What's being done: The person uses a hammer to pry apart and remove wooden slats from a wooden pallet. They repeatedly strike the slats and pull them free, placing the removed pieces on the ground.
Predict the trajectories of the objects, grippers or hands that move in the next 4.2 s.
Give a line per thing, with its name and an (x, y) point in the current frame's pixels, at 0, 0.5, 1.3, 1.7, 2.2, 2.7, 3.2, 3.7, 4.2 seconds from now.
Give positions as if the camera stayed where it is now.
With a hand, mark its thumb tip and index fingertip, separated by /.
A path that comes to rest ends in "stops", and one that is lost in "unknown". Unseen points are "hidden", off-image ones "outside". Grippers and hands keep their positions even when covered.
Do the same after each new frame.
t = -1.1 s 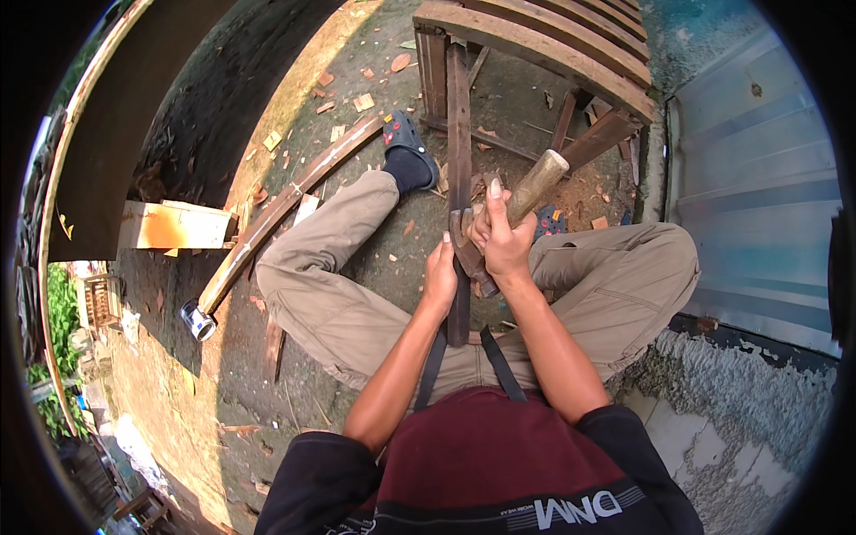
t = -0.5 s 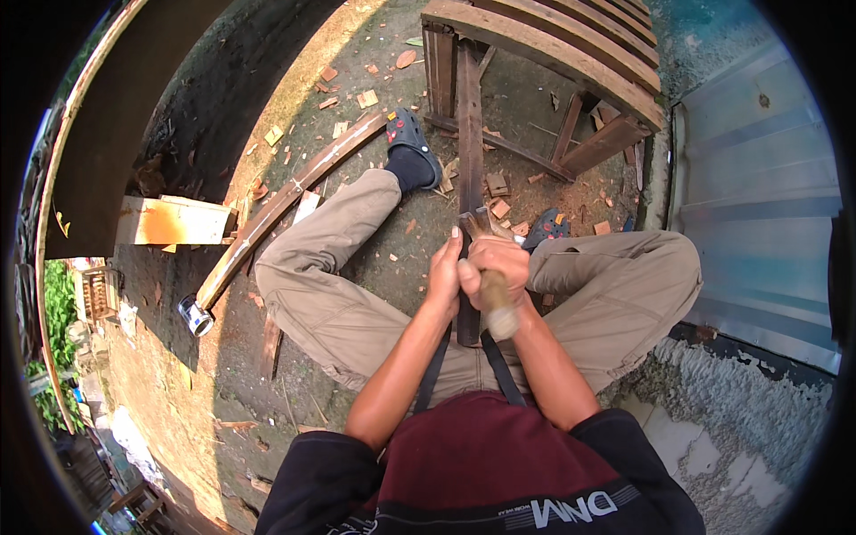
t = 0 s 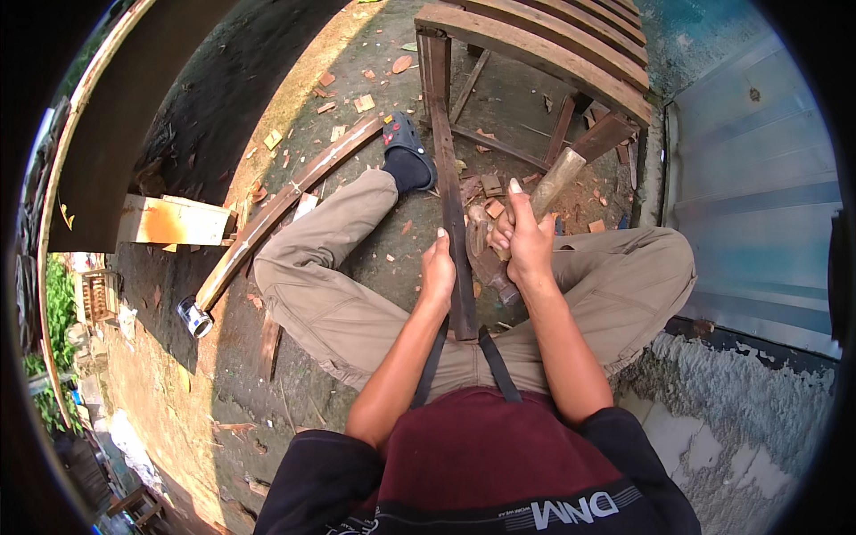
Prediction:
claw hammer with wooden handle: (527, 214) (505, 204) (534, 215) (523, 238) (536, 272) (543, 274) (537, 353) (619, 342) (593, 244)
dark wooden slat: (451, 207) (454, 208) (476, 194) (475, 198) (489, 204) (487, 203) (498, 201) (486, 184) (471, 140)
left hand: (440, 230)/(462, 241) (443, 241)/(457, 252) (446, 214)/(477, 218) (487, 141)/(489, 166) (505, 146)/(502, 175) (506, 149)/(500, 175) (519, 143)/(510, 171) (517, 140)/(511, 158) (505, 139)/(503, 147)
right hand: (518, 181)/(522, 217) (488, 178)/(490, 206) (511, 193)/(516, 218) (494, 225)/(501, 246) (515, 259)/(517, 273) (578, 253)/(552, 271) (561, 378)/(557, 390) (669, 388)/(649, 382) (637, 306)/(621, 302)

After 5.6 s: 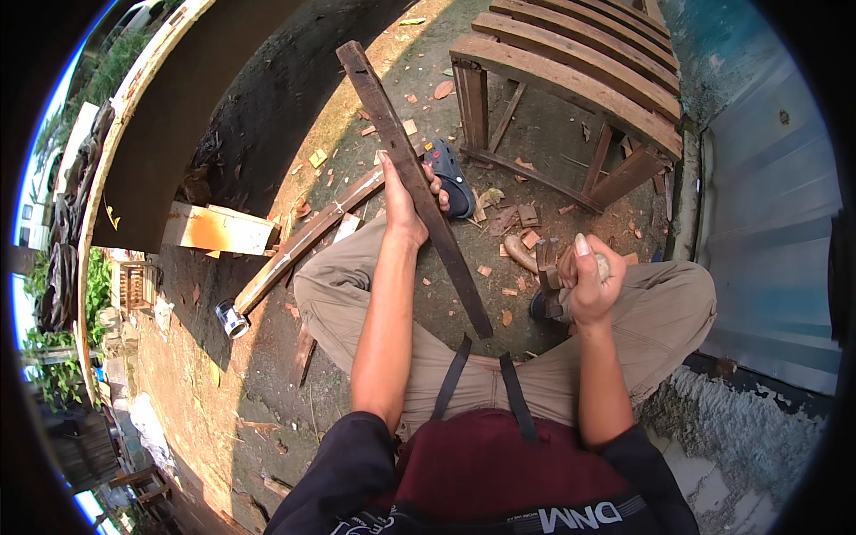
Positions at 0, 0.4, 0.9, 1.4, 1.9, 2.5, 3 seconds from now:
claw hammer with wooden handle: (568, 272) (576, 265) (553, 267) (513, 294) (523, 263) (584, 276) (746, 251)
dark wooden slat: (413, 185) (381, 205) (393, 178) (412, 160) (567, 52) (623, 101) (615, 106)
left hand: (374, 155)/(427, 177) (313, 170)/(356, 169) (353, 139)/(375, 149) (426, 145)/(408, 159) (588, 28)/(568, 53) (656, 128)/(651, 108) (657, 139)/(648, 114)
right hand: (578, 241)/(576, 273) (586, 219)/(580, 251) (562, 232)/(556, 245) (515, 291)/(515, 287) (521, 279)/(521, 272) (575, 280)/(576, 287) (731, 250)/(740, 249)

